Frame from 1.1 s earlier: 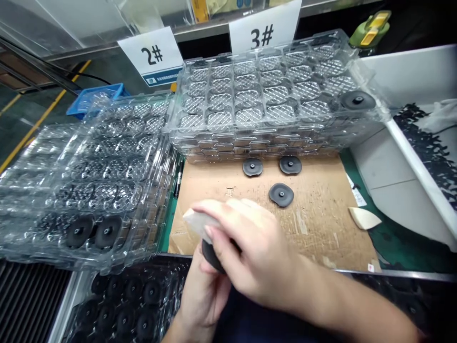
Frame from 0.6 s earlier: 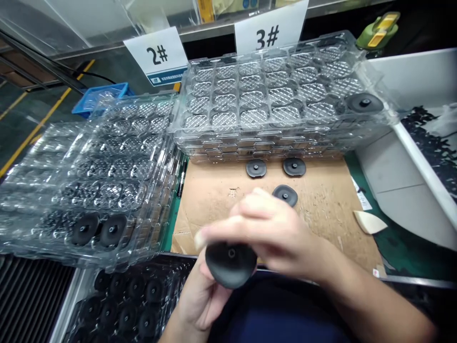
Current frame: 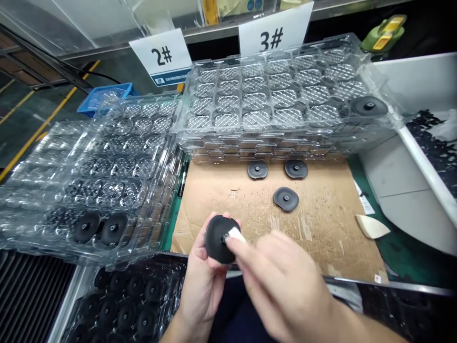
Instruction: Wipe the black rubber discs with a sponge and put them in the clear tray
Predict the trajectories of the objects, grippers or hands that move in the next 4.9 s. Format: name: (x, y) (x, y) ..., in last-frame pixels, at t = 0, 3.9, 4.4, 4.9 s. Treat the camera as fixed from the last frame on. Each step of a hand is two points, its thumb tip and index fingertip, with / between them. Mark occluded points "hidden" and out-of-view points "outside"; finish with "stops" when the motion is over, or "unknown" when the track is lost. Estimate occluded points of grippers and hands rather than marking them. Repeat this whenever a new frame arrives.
black rubber disc: (224, 239) (303, 196) (289, 200) (287, 230)
cream wedge sponge: (236, 237) hidden hidden (253, 227)
left hand: (216, 249)/(211, 218) (294, 198)/(296, 176) (271, 190)/(286, 178) (295, 257)/(263, 196)

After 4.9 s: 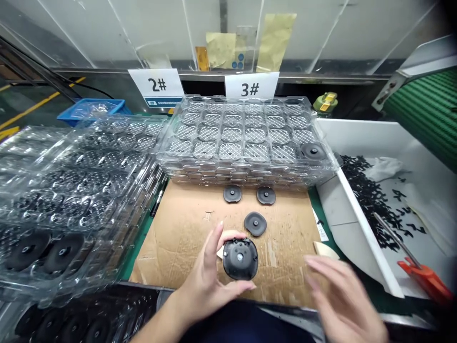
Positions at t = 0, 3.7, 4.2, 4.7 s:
black rubber disc: (240, 258) outside hidden hidden
right hand: (312, 285)/(312, 266) outside unknown

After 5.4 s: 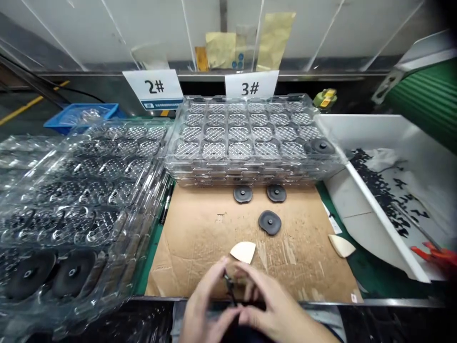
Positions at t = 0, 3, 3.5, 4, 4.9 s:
black rubber disc: (231, 289) (229, 281) (215, 279) (233, 337) (225, 278)
cream wedge sponge: (243, 252) (221, 254) (249, 248) (217, 295) (254, 260)
left hand: (230, 297)/(221, 266) (217, 285)/(237, 261) (195, 292)/(213, 249) (235, 285)/(258, 301) (210, 286)/(224, 252)
right hand: (239, 303)/(234, 261) (249, 263)/(225, 264) (257, 253)/(245, 241) (241, 316)/(223, 313) (258, 266)/(248, 253)

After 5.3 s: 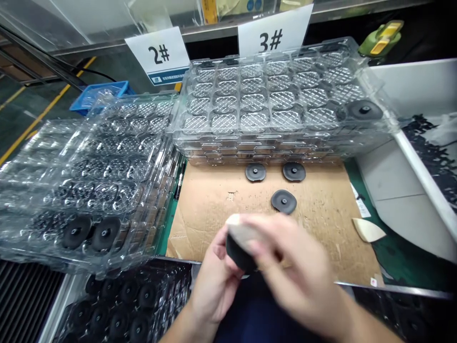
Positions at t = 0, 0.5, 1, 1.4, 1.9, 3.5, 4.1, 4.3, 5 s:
black rubber disc: (241, 252) (224, 243) (230, 241) (237, 246) (231, 248) (324, 291) hidden hidden hidden
cream wedge sponge: (243, 232) (229, 241) (238, 262) (282, 233) (237, 274) (270, 229) stops
left hand: (232, 248)/(234, 219) (227, 245)/(225, 220) (222, 253)/(225, 218) (220, 248)/(230, 220) (228, 264)/(230, 227) unknown
right hand: (267, 244)/(251, 220) (233, 252)/(213, 240) (244, 259)/(223, 253) (283, 231)/(273, 217) (245, 268)/(222, 270) (309, 298)/(311, 259) unknown

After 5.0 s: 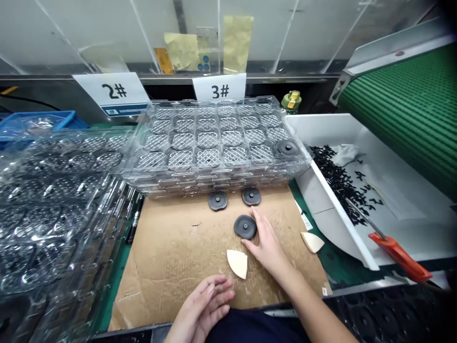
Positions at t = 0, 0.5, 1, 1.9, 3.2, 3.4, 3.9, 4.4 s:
black rubber disc: (245, 227) (227, 284) (208, 299) (211, 329) (209, 268) (191, 301) (205, 292) hidden
cream wedge sponge: (238, 263) (238, 263) (238, 263) (238, 263) (197, 292) (177, 268) (220, 312) outside
left hand: (216, 284)/(223, 280) (210, 261)/(239, 262) (206, 284)/(224, 270) (202, 280)/(237, 313) (199, 292)/(204, 259) (198, 298)/(199, 262) (196, 314)/(202, 260) (220, 308)/(235, 302)
right hand: (248, 237)/(253, 209) (236, 309)/(234, 250) (223, 319)/(220, 259) outside/(202, 287) (213, 300)/(191, 282) (199, 306)/(176, 285) (231, 322)/(207, 317) (208, 342)/outside

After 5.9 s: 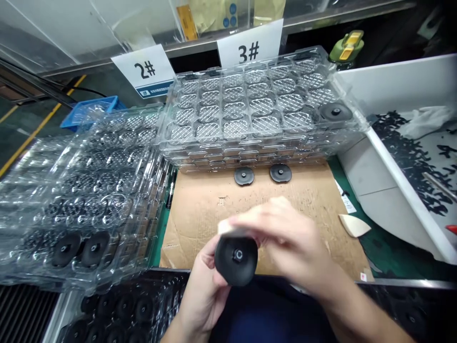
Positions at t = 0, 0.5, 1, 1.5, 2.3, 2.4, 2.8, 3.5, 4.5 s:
black rubber disc: (236, 256) (236, 245) (229, 254) (230, 259) (236, 253) (237, 252) (239, 249) (237, 242) (248, 271)
cream wedge sponge: (228, 227) (273, 226) (232, 276) (263, 223) (242, 237) (209, 274) (242, 229) (245, 264) (241, 270)
left hand: (226, 271)/(232, 226) (229, 256)/(230, 221) (229, 259)/(226, 227) (207, 265)/(228, 231) unknown
right hand: (256, 234)/(230, 233) (272, 233)/(262, 216) (248, 279)/(221, 272) (268, 223)/(257, 211) (250, 254)/(227, 248) (246, 262)/(219, 257) (264, 235)/(240, 232) (253, 277)/(227, 269) (269, 286)/(233, 279)

